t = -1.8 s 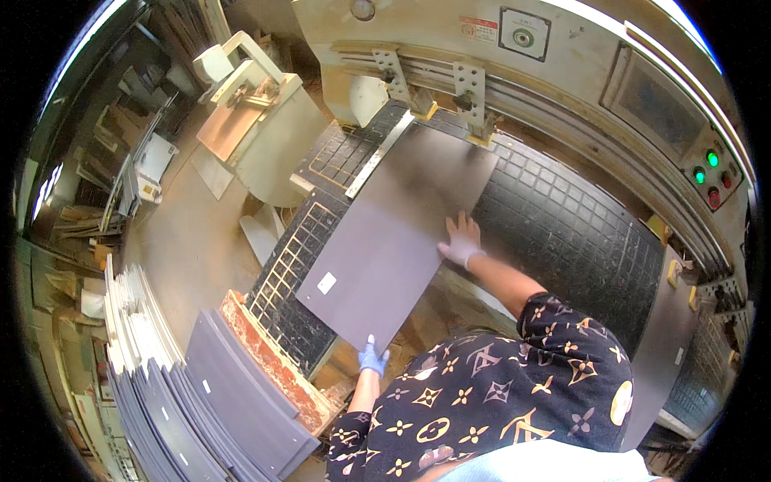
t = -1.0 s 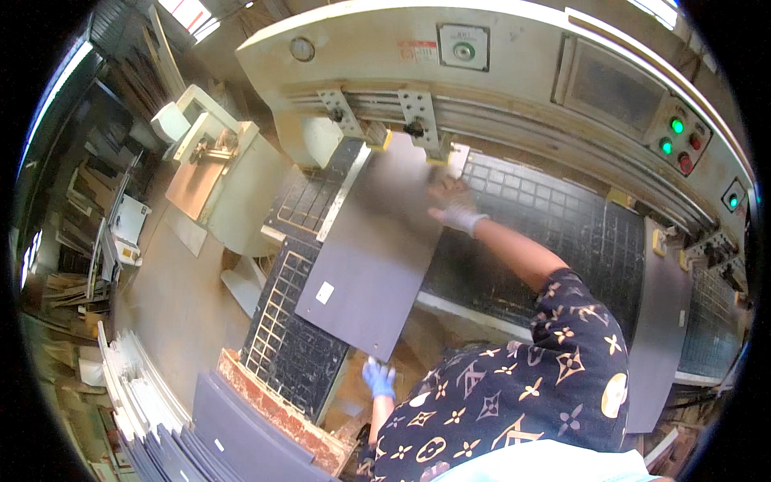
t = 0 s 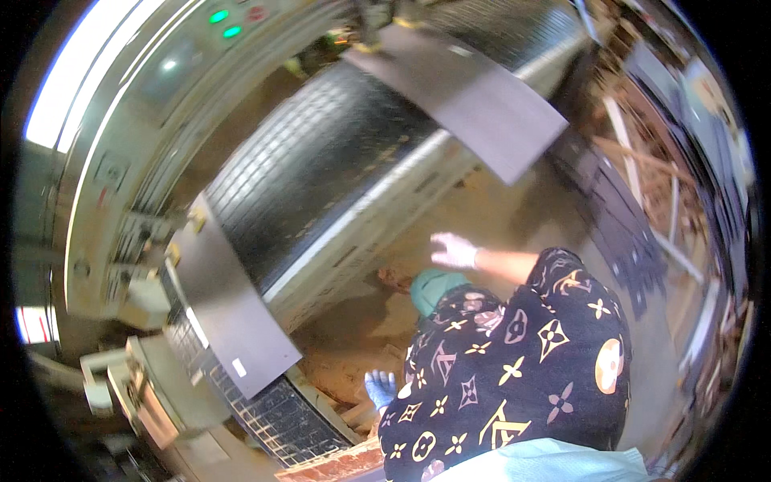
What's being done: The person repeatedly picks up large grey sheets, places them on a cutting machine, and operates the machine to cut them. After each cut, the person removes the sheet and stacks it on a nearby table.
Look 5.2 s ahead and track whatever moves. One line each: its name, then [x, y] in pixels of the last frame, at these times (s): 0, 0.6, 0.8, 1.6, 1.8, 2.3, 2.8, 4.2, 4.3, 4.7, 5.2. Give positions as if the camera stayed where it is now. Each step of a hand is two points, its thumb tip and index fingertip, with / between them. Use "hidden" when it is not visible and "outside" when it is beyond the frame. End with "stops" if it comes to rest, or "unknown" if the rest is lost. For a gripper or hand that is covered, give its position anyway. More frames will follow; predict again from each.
large grey panel with white label: [464, 96] [347, 63] [330, 59] [482, 26] outside outside hidden hidden hidden hidden hidden
left hand: [366, 378]/[368, 373] [352, 297]/[354, 294] [361, 191]/[363, 187] outside outside outside outside [644, 407]/[649, 409] [645, 402]/[652, 405] [643, 405]/[649, 404] [639, 411]/[641, 405]
right hand: [434, 254]/[432, 236] [408, 60]/[409, 68] [404, 40]/[404, 51] [587, 25]/[579, 32] outside outside [552, 133]/[547, 135] [524, 236]/[528, 226] [525, 235]/[531, 221] [548, 422]/[542, 421] outside

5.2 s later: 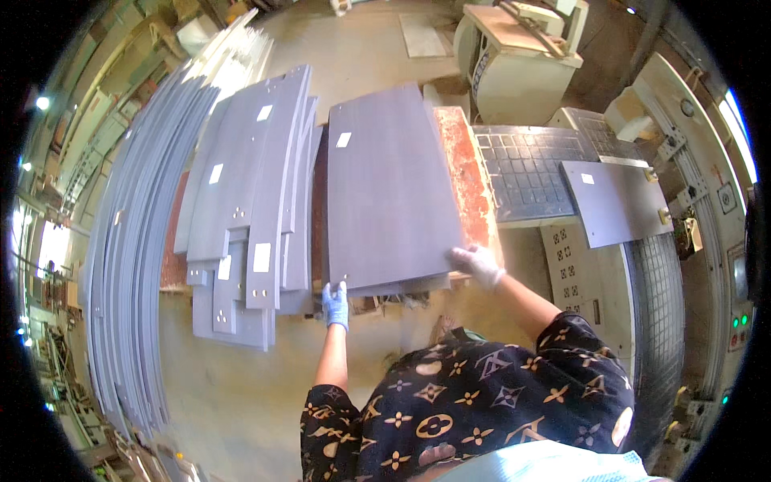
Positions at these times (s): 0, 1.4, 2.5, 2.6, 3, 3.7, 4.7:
large grey panel with white label: [617, 201] [617, 201] [617, 201] [617, 201] [617, 201] [594, 169] [517, 161]
large grey panel with white label: [388, 187] [593, 386] [642, 401] stops
left hand: [355, 277]/[345, 276] [549, 358]/[542, 350] [589, 372]/[584, 367] [581, 355]/[577, 352] [535, 325]/[532, 329] [567, 200]/[569, 213] [492, 248]/[475, 251]
right hand: [466, 250]/[464, 252] [566, 431]/[559, 425] [677, 417]/[680, 417] [705, 398]/[708, 395] [722, 372]/[727, 370] [606, 368]/[613, 364] [564, 213]/[564, 218]

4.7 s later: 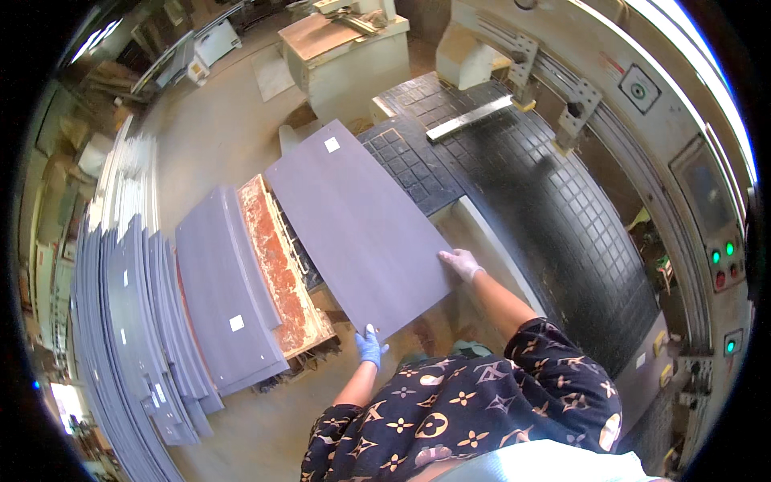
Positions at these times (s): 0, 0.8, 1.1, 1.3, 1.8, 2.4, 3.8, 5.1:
large grey panel with white label: [358, 229] [469, 213] [455, 188] [452, 188] [454, 185] [458, 90] stops
large grey panel with white label: [642, 376] [642, 376] [642, 376] [642, 376] [642, 376] [642, 376] [596, 337] [575, 355]
left hand: [370, 325]/[360, 328] [373, 246]/[358, 246] [403, 257]/[397, 254] [400, 258]/[398, 260] [411, 247]/[410, 251] [387, 275]/[384, 275] [461, 292]/[456, 294] [524, 270]/[510, 271]
right hand: [442, 256]/[452, 254] [458, 298]/[456, 299] [502, 230]/[524, 221] [494, 213]/[519, 202] [516, 199]/[536, 188] [609, 127]/[622, 114] [542, 347]/[536, 349] [572, 454]/[569, 466]

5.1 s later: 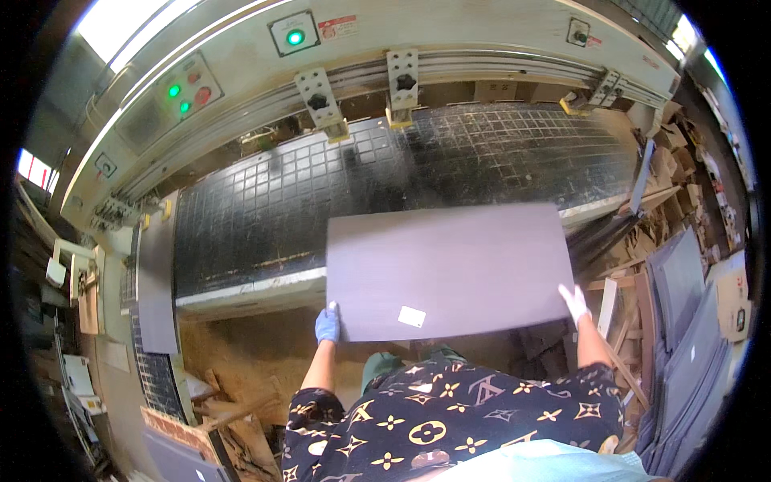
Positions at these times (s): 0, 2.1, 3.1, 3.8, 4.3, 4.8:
large grey panel with white label: [448, 271] [402, 182] stops
narrow grey strip with holes: outside outside outside [149, 437] [149, 436] [153, 442]
left hand: [334, 304]/[333, 312] [288, 379]/[292, 379] [230, 455]/[226, 465] [184, 436]/[184, 448] [178, 443]/[179, 432] [185, 453]/[188, 447]
right hand: [560, 288]/[572, 285] [314, 56]/[314, 48] [292, 365]/[289, 358] [230, 332]/[231, 327] [220, 347]/[221, 343] [218, 367]/[218, 364]

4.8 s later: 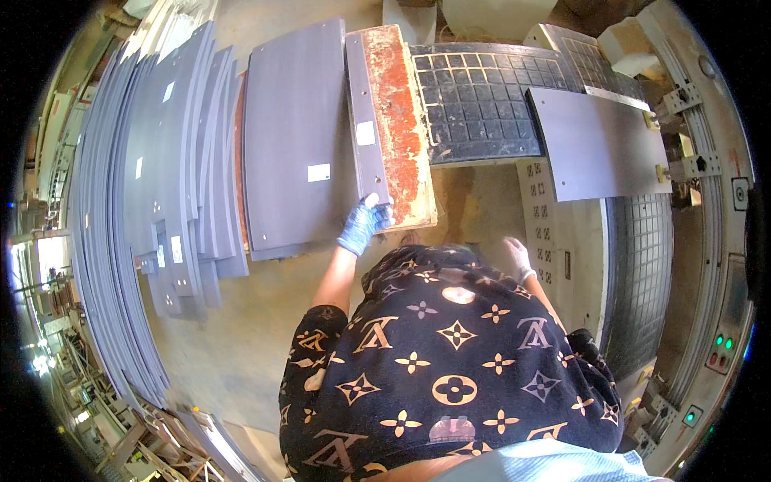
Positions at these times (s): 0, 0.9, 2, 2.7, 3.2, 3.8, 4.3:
large grey panel with white label: [599, 145] [599, 145] [576, 180] [580, 183] [577, 174] [575, 177] [588, 162]
narrow grey strip with holes: [364, 118] [397, 139] [534, 109] [636, 180] [650, 176] [666, 190] [666, 190]
left hand: [370, 196]/[382, 200] [332, 225]/[334, 216] [426, 111]/[431, 118] [596, 105]/[591, 107] [504, 236]/[493, 237] [469, 210]/[458, 213] [513, 203]/[498, 205]
right hand: [500, 246]/[499, 241] [515, 226]/[511, 225] [520, 231]/[513, 230] [590, 240]/[587, 236] [641, 204]/[647, 200] [619, 215]/[631, 211] [632, 192]/[643, 188]

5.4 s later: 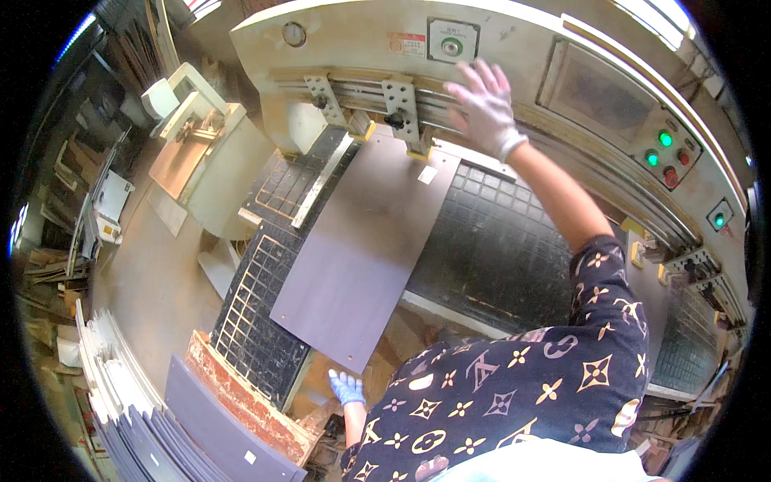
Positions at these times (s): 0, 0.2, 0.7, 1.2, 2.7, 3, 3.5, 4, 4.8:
large grey panel with white label: [651, 301] [651, 301] [651, 301] [651, 301] [575, 330] [648, 385] [704, 385] [715, 372] [705, 417]
left hand: [329, 373]/[336, 370] [330, 386]/[333, 381] [324, 392]/[324, 385] [398, 324]/[394, 317] [541, 297]/[542, 306] [652, 341]/[649, 349] [693, 382]/[695, 372] [709, 363]/[707, 347] [626, 428]/[624, 424]
right hand: [458, 110]/[452, 89] [465, 60]/[458, 45] [485, 281]/[488, 259] [551, 350]/[550, 350] [587, 408]/[583, 405] [619, 465]/[616, 459] [682, 418]/[675, 417] [701, 393]/[688, 406] [512, 448]/[506, 446]

